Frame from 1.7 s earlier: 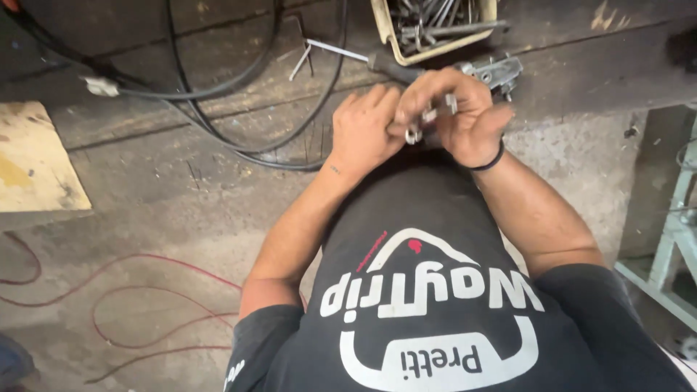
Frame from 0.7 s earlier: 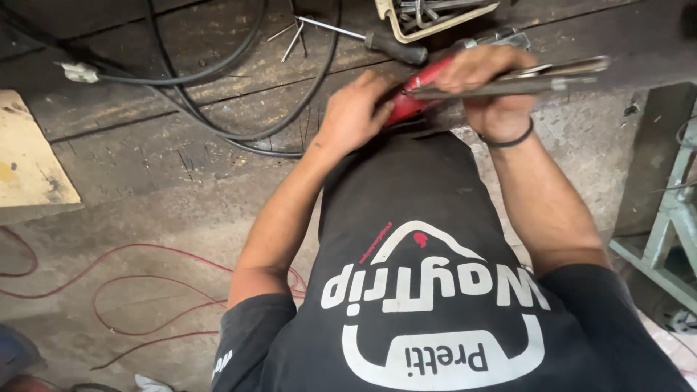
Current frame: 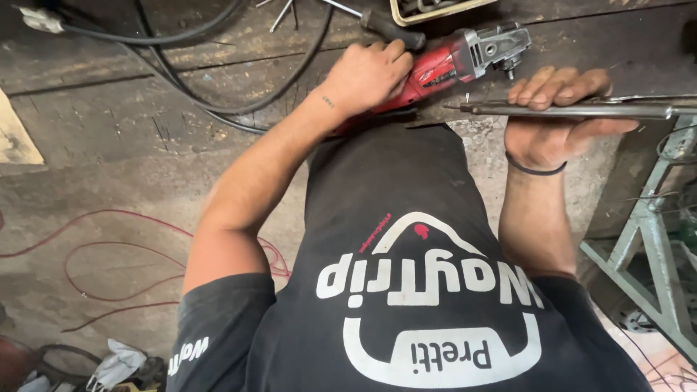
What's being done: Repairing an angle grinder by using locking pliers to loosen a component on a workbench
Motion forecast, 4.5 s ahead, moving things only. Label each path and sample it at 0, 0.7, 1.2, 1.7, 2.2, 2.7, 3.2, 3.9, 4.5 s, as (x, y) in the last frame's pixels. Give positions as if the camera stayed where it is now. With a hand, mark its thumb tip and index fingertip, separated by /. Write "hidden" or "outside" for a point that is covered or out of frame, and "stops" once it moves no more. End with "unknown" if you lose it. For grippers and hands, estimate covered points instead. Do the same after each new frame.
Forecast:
metal locking pliers: (572, 110) (517, 117) (435, 170) (448, 159) (449, 139) (425, 121) (406, 150) (413, 158) (447, 164)
red angle grinder: (430, 73) (426, 77) (413, 80) (417, 77) (425, 74) (418, 65) (415, 69) (405, 69) (415, 66)
left hand: (405, 73)/(398, 66) (402, 73)/(388, 74) (396, 79)/(397, 73) (408, 81)/(391, 79) (394, 81)/(396, 78) (408, 88)/(402, 71) (401, 80)/(395, 74) (391, 73)/(384, 72) (421, 85)/(400, 60)
right hand: (623, 127)/(565, 98) (539, 142)/(500, 107) (405, 167)/(410, 149) (464, 167)/(427, 166) (427, 183)/(437, 116) (403, 137)/(397, 99) (395, 176)/(377, 136) (430, 195)/(447, 149) (467, 198)/(428, 186)

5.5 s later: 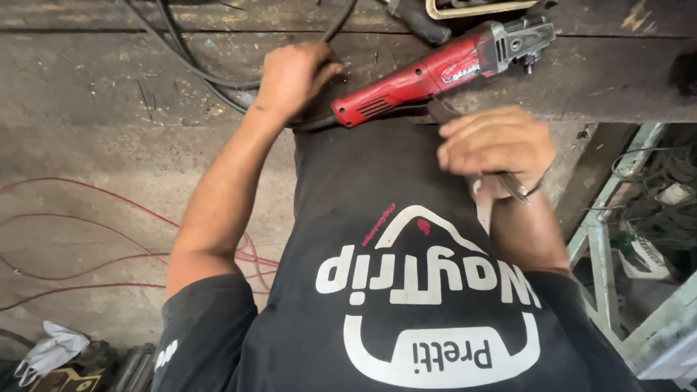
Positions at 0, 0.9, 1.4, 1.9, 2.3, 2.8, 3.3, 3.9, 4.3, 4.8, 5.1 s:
metal locking pliers: (485, 158) (464, 162) (470, 157) (458, 158) (478, 167) (470, 177) (465, 162) (467, 155) (490, 183) (462, 166) (462, 162)
left hand: (341, 68)/(330, 63) (432, 156)/(464, 130) (468, 155)/(488, 127) (422, 187)/(519, 162) (456, 182)/(465, 172) (430, 176)/(492, 167) (459, 167)/(461, 158) (448, 195)/(527, 159) (488, 169)/(485, 165) (446, 168)/(503, 156) (450, 185)/(465, 155)
right hand: (474, 207)/(455, 169) (459, 205)/(453, 151) (494, 158)/(508, 159) (458, 207)/(471, 196) (428, 185)/(495, 163) (474, 211)/(506, 181) (432, 202)/(471, 158) (476, 180)/(482, 180) (456, 174)/(503, 170) (474, 202)/(452, 159) (490, 205)/(463, 162)

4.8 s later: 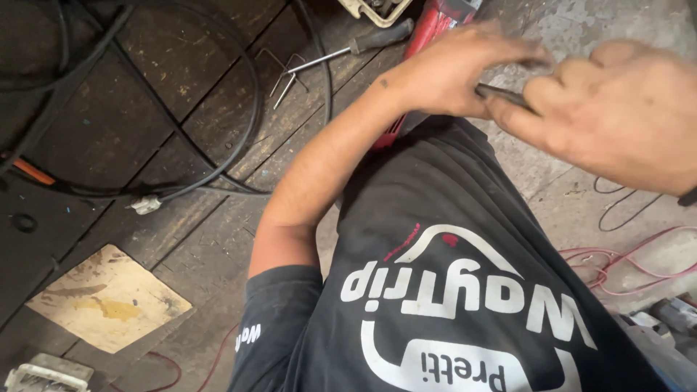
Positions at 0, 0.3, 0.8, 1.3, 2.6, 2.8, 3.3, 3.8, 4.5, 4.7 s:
metal locking pliers: (512, 98) (511, 94) (526, 75) (542, 105) (526, 71) (545, 117) (509, 75) (536, 77) (539, 84) (520, 99)
left hand: (501, 111)/(547, 58) (517, 120)/(509, 86) (520, 106)/(535, 39) (550, 94)/(532, 71) (501, 79)/(528, 55) (501, 95)/(536, 85) (510, 100)/(555, 43) (525, 99)/(507, 59) (516, 69)/(527, 61) (513, 86)/(528, 39)
right hand: (551, 118)/(496, 101) (573, 108)/(509, 95) (560, 77)/(570, 68) (550, 137)/(587, 97) (564, 138)/(496, 73) (514, 110)/(543, 58) (527, 95)/(540, 97) (567, 119)/(567, 70) (505, 113)/(533, 51) (526, 116)/(529, 65)

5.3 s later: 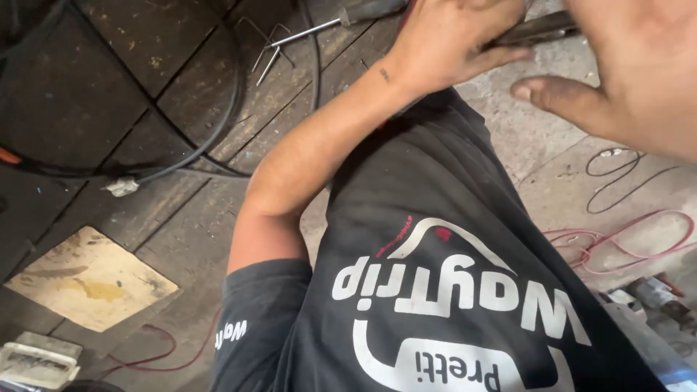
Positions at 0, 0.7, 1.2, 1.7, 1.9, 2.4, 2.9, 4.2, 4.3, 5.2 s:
metal locking pliers: (539, 29) (517, 63) (533, 49) (522, 63) (551, 79) (503, 70) (513, 71) (474, 48) (479, 27) (491, 70)
red angle grinder: (422, 16) (422, 16) (422, 16) (422, 16) (422, 16) (419, 9) (431, 10) (436, 26) (430, 6) (430, 5)
left hand: (528, 56)/(509, 27) (494, 110)/(534, 49) (490, 66)/(515, 6) (505, 80)/(501, 6) (484, 106)/(480, 50) (480, 69)/outside (466, 94)/(462, 37) (476, 73)/(450, 55) (465, 57)/(460, 20) (450, 78)/(444, 46)

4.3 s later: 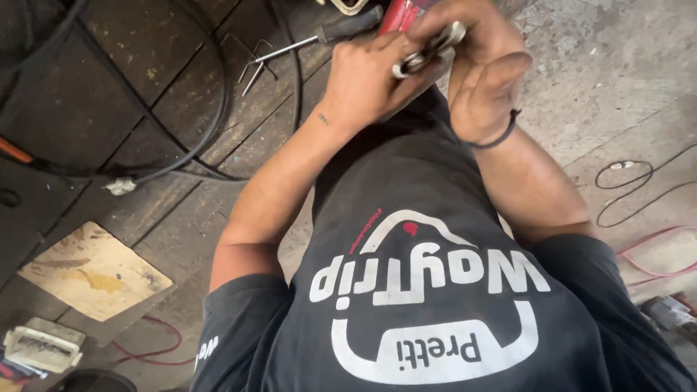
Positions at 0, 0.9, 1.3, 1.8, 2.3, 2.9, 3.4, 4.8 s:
metal locking pliers: (429, 51) (447, 90) (468, 103) (470, 82) (442, 69) (470, 24) (560, 16) outside
red angle grinder: (397, 27) (393, 28) (398, 30) (399, 32) (385, 33) (385, 33) (391, 32) (408, 38)
left hand: (430, 76)/(423, 41) (418, 94)/(411, 64) (430, 94)/(413, 67) (448, 110)/(432, 67) (441, 93)/outside (440, 95)/(426, 13) (396, 69)/(398, 60) (419, 65)/(416, 47)
right hand: (531, 65)/(422, 31) (535, 30)/(432, 26) (494, 20)/(405, 75) (522, 13)/(420, 60) (396, 118)/(419, 35) (462, 37)/outside outside outside

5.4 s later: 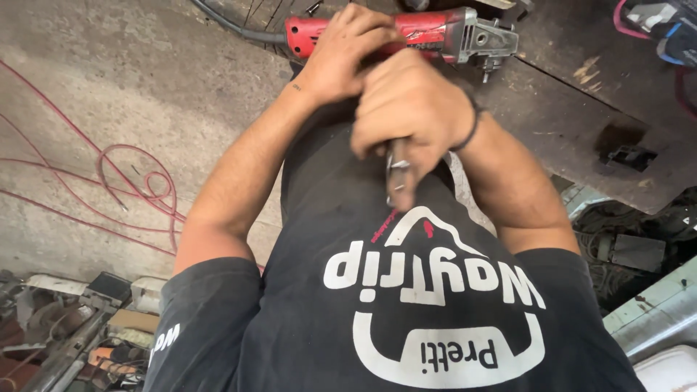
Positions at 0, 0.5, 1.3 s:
metal locking pliers: (397, 158) (408, 108) (438, 93)
left hand: (393, 65)/(404, 39) (405, 73)/(395, 52) (396, 85)/(409, 39)
right hand: (408, 204)/(370, 150) (479, 122)/(396, 81) (512, 50)/(387, 53)

